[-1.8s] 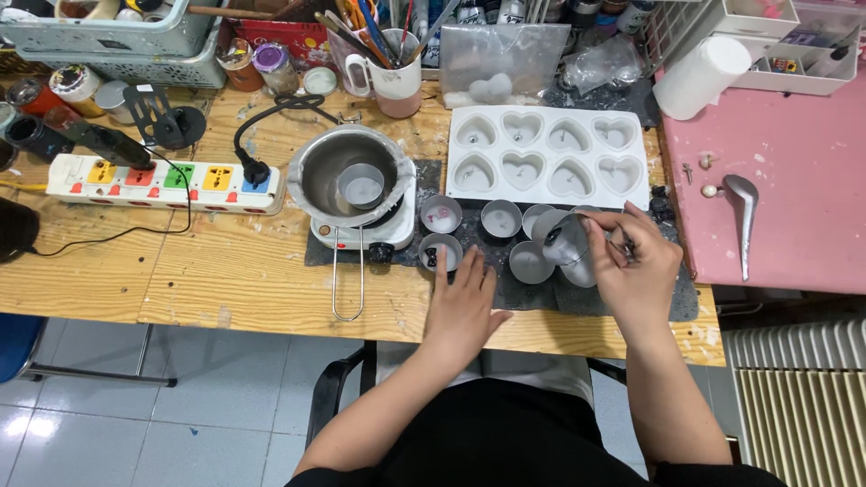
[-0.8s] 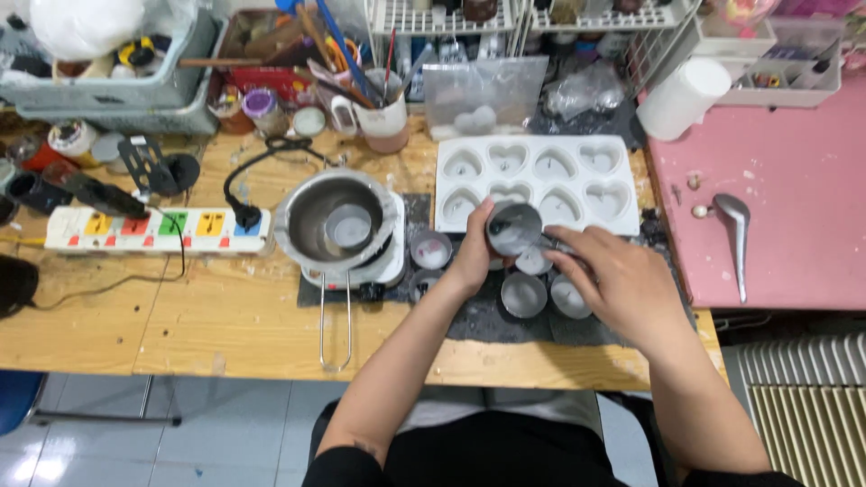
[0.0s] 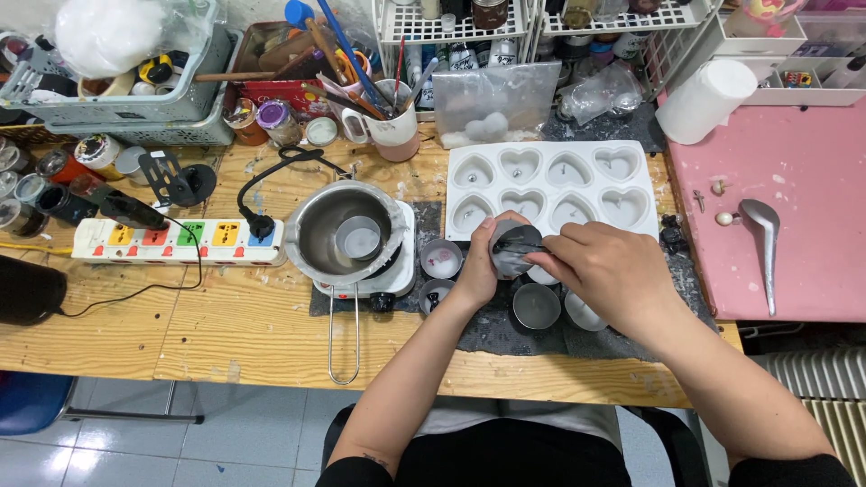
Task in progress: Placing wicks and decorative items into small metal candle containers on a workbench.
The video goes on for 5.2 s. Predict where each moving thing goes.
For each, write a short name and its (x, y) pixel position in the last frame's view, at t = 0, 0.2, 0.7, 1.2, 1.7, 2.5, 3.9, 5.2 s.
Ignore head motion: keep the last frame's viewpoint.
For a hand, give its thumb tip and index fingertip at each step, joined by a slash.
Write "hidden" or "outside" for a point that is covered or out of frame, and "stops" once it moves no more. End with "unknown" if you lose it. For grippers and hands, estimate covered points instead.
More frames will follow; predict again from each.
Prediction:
small metal candle cup: (514, 249) (510, 247) (512, 241) (517, 248) (527, 253) (534, 257) (509, 270) (469, 295)
metal tweezers: (532, 249) (523, 256) (538, 256) (539, 257) (554, 263) (563, 262) (702, 228) (471, 314)
small black bow decoration: (497, 256) (495, 262) (506, 251) (512, 258) (524, 256) (534, 258) hidden hidden
left hand: (487, 215)/(528, 237) (480, 215)/(522, 233) (481, 214)/(516, 231) (488, 220)/(521, 239) (501, 224)/(526, 243) (503, 227)/(527, 246) (501, 275)/(501, 251) (469, 343)/(458, 325)
right hand: (534, 261)/(554, 252) (533, 267)/(549, 260) (546, 275)/(568, 260) (546, 274)/(562, 264) (558, 277)/(571, 264) (574, 275)/(587, 264) (689, 228)/(713, 231) (484, 318)/(475, 298)

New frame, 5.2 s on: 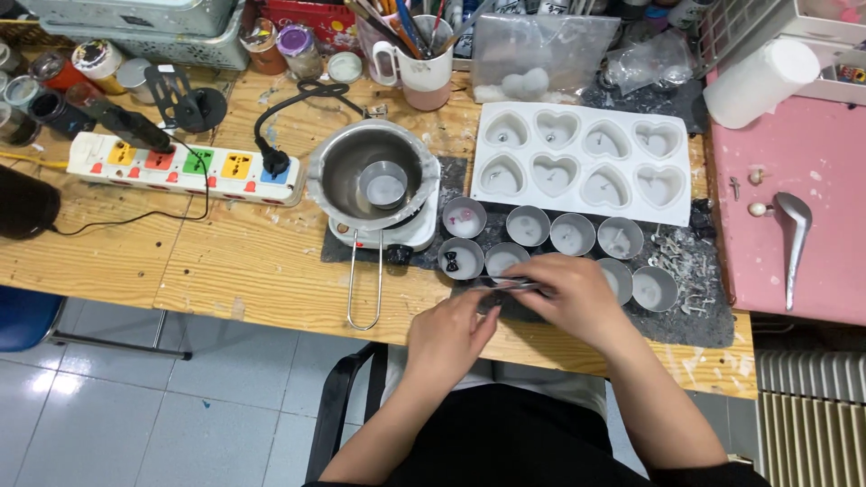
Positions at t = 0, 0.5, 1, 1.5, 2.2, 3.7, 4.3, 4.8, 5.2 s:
small metal candle cup: (460, 258) (460, 258) (458, 259) (489, 217) (551, 245) (565, 225) (554, 222) (546, 206) (515, 198)
metal tweezers: (506, 284) (454, 283) (455, 285) (524, 235) (554, 298) (595, 232) (600, 238) (654, 216) (568, 274)
small black bow decoration: (451, 261) (451, 261) (451, 261) (479, 253) (529, 239) hidden (566, 243) (575, 285) hidden
left hand: (496, 313)/(485, 294) (478, 321)/(457, 289) (479, 319)/(457, 288) (473, 317)/(459, 283) (514, 210)/(550, 221) (538, 189)/(576, 203) (526, 185)/(568, 199) (521, 187)/(555, 207) (485, 184)/(517, 182)
right hand: (519, 289)/(513, 267) (481, 285)/(472, 271) (482, 288)/(470, 275) (521, 244)/(504, 227) (580, 289)/(559, 263) (605, 248)/(616, 225) (601, 251)/(605, 240) (638, 240)/(649, 222) (567, 295)/(587, 278)

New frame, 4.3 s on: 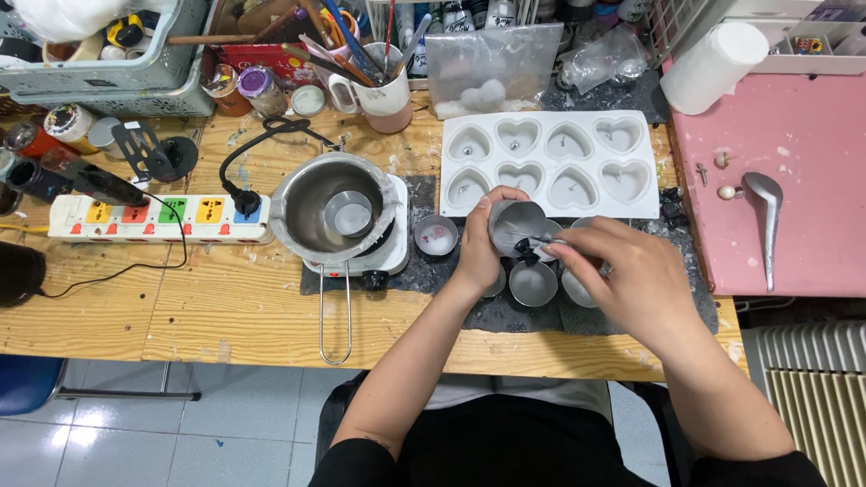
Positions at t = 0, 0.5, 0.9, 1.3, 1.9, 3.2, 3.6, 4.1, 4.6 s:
small metal candle cup: (517, 227) (511, 212) (480, 207) (476, 215) (486, 214) hidden hidden (432, 274) (433, 274)
metal tweezers: (552, 242) (604, 213) (538, 277) (525, 275) (624, 235) (627, 193) (471, 218) (446, 215) (443, 200)
small black bow decoration: (525, 249) (539, 289) hidden hidden hidden hidden hidden hidden hidden
left hand: (482, 196)/(525, 205) (482, 197)/(518, 212) (446, 198)/(477, 193) (439, 203)/(473, 191) (444, 203)/(484, 185) (449, 294)/(436, 253) (449, 301)/(438, 262) (448, 302)/(440, 273) (448, 300)/(443, 276)
right hand: (553, 255)/(559, 243) (592, 239)/(602, 220) (538, 298)/(558, 278) (535, 304)/(547, 281) (604, 254)/(610, 243) (604, 211)/(622, 199) (467, 230)/(473, 221) (454, 230)/(468, 220) (452, 226)/(468, 221)

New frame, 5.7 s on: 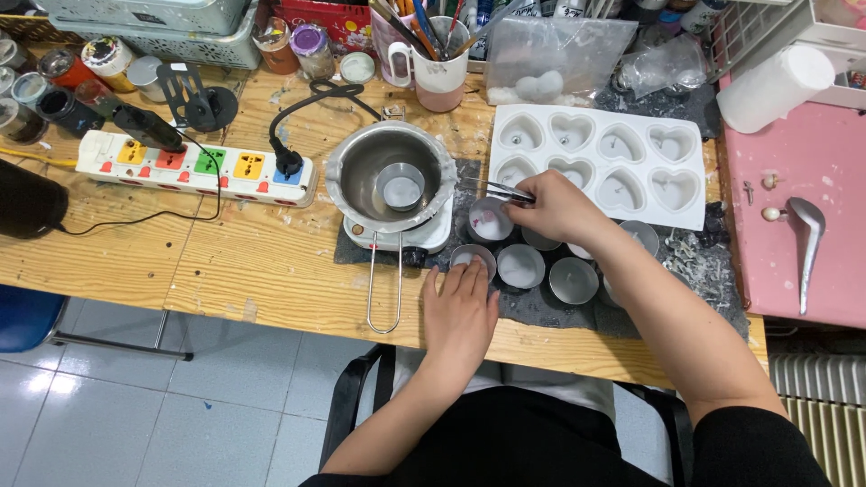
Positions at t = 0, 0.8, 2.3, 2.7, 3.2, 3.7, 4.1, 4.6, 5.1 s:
small metal cup with pink decoration: (490, 219) (481, 222) (481, 222) (481, 222) (475, 216) (526, 154) (614, 178) (634, 229) (631, 239)
small metal candle cup: (472, 264) (468, 263) hidden hidden (689, 240) stops
small metal candle cup: (520, 266) (520, 266) (520, 266) (520, 266) (520, 266) (520, 266) (520, 266) (496, 269) hidden
metal tweezers: (505, 192) (497, 205) (666, 198) (605, 193) (617, 200) stops
left hand: (495, 294)/(480, 266) (476, 302)/(484, 274) (501, 288)/(492, 255) (495, 293)/(489, 253) (504, 292)/(488, 250) (508, 295)/(490, 254) (489, 267)/(493, 233) (512, 292)/(490, 243) (549, 262)/(530, 208)
right hand: (510, 213)/(519, 211) (505, 222)/(517, 216) (657, 213)/(677, 213) (613, 207)/(620, 184) (483, 242)/(487, 234) (543, 170)/(551, 165) (630, 205)/(637, 196) (646, 260)/(651, 249) (644, 269)/(653, 259)

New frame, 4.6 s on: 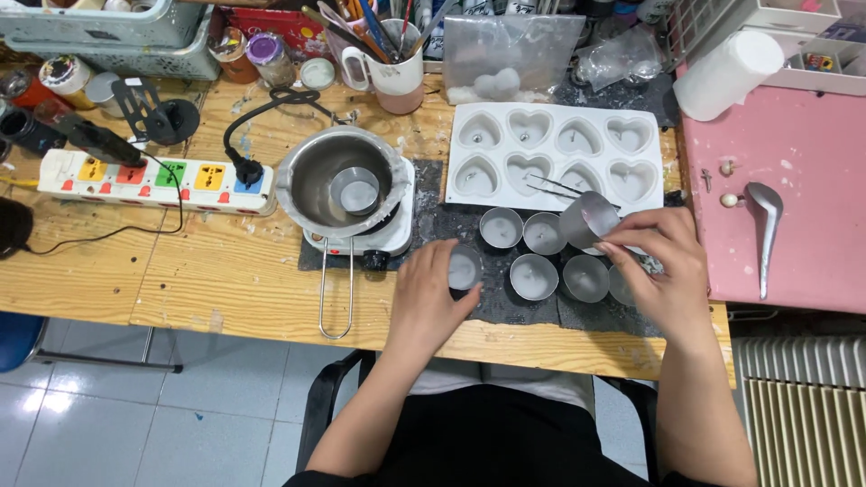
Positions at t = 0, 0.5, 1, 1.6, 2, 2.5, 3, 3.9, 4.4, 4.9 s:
small metal cup with pink decoration: (589, 219) (587, 230) (596, 234) (595, 236) (595, 237) (597, 237) (607, 239) (652, 249) (655, 254) (657, 255)
small metal candle cup: (501, 227) (504, 227) (466, 221) (456, 225) stops
small metal candle cup: (544, 233) (544, 233) (544, 233) (544, 233) (544, 233) (548, 228) (518, 222) (507, 223) stops
small metal candle cup: (533, 276) (533, 276) (533, 276) (535, 275) (505, 264) hidden hidden (497, 261) stops
small metal candle cup: (586, 277) (586, 277) (586, 277) (586, 277) (586, 277) (586, 277) (586, 277) (596, 275) (548, 267) (533, 259)
left hand: (476, 288)/(452, 240) (513, 256)/(490, 204) (481, 239)/(451, 193) (544, 289)/(521, 242) (510, 294)/(497, 238) (542, 264)/(542, 253) (527, 248)/(514, 243) (611, 300)/(590, 245) (559, 291)/(542, 243) (590, 256)/(589, 251)
right hand: (602, 249)/(605, 239) (600, 259)/(607, 249) (608, 259)/(617, 252) (605, 266)/(613, 256) (604, 268)/(610, 259) (607, 266)/(614, 258) (614, 268)/(623, 260) (656, 278)/(668, 272) (657, 281)/(671, 273) (659, 285)/(670, 276)

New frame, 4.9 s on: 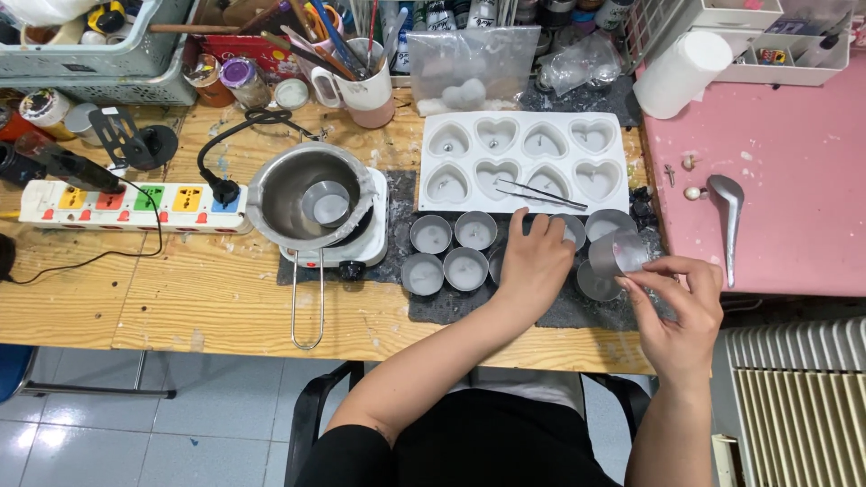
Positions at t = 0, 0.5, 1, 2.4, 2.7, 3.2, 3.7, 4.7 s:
small metal cup with pink decoration: (618, 254) (630, 254) (642, 254) (649, 252) (649, 253) (574, 261) (560, 264) (533, 246)
small metal candle cup: (609, 227) (609, 227) (609, 227) (567, 232) stops
small metal candle cup: (567, 233) (521, 225) stops
small metal candle cup: (598, 280) (598, 280) (585, 267) hidden hidden hidden hidden (555, 278)
left hand: (559, 258)/(558, 253) (575, 263)/(561, 237) (579, 293)/(577, 290) (577, 299)/(583, 262) (559, 295)/(563, 267) (539, 229)/(584, 239) (535, 237)/(560, 244) (502, 221)/(539, 227)
right hand: (622, 283)/(631, 274) (632, 282)/(643, 277) (646, 283)/(658, 281) (651, 279)/(661, 277) (652, 281)/(661, 278) (575, 295)/(580, 281) (555, 272)/(560, 261) (678, 219)/(682, 213)

